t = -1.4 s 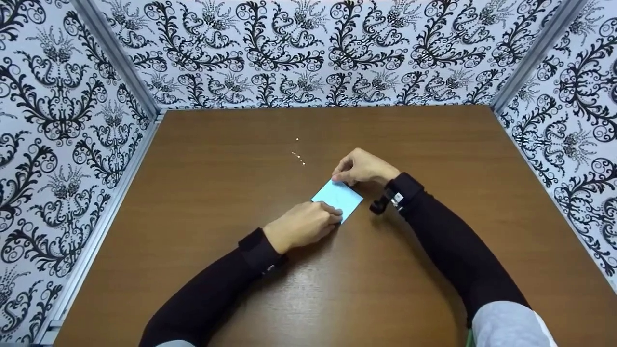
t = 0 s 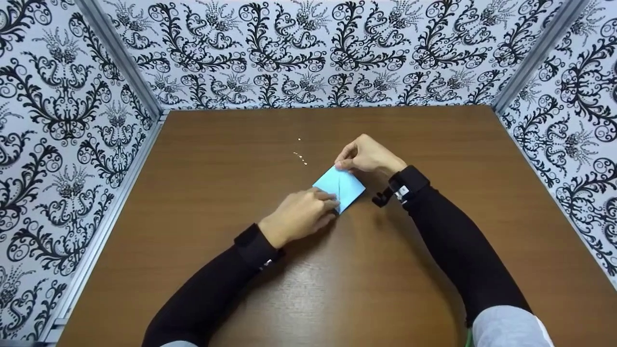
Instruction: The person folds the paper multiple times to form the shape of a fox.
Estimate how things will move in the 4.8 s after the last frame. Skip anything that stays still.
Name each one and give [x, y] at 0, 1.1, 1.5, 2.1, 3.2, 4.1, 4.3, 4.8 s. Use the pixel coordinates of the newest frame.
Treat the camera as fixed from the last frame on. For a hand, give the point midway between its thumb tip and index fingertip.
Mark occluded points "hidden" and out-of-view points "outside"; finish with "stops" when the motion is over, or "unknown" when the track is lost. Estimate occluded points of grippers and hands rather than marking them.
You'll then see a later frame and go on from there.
light blue folded origami paper: [338, 189] [341, 154] [332, 166] [331, 186] [336, 188] stops
left hand: [338, 214] [311, 172] [310, 172] [312, 178] [317, 183] [321, 188] [326, 192] [337, 201]
right hand: [338, 170] [346, 149] [341, 172] [337, 207] [348, 191] [348, 200] stops

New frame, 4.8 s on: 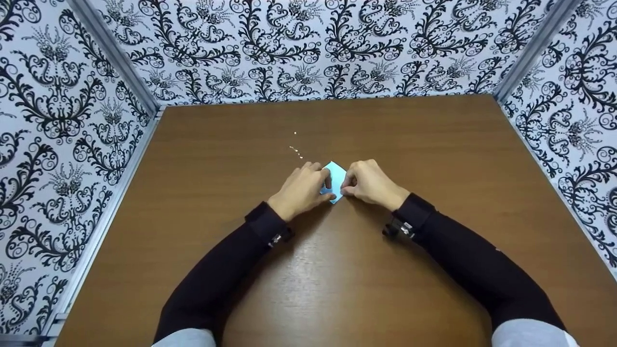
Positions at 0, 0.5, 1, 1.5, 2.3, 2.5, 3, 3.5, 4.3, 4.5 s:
left hand: [332, 195] [335, 201] [330, 199] [313, 187] [311, 183] [317, 186] [330, 206] stops

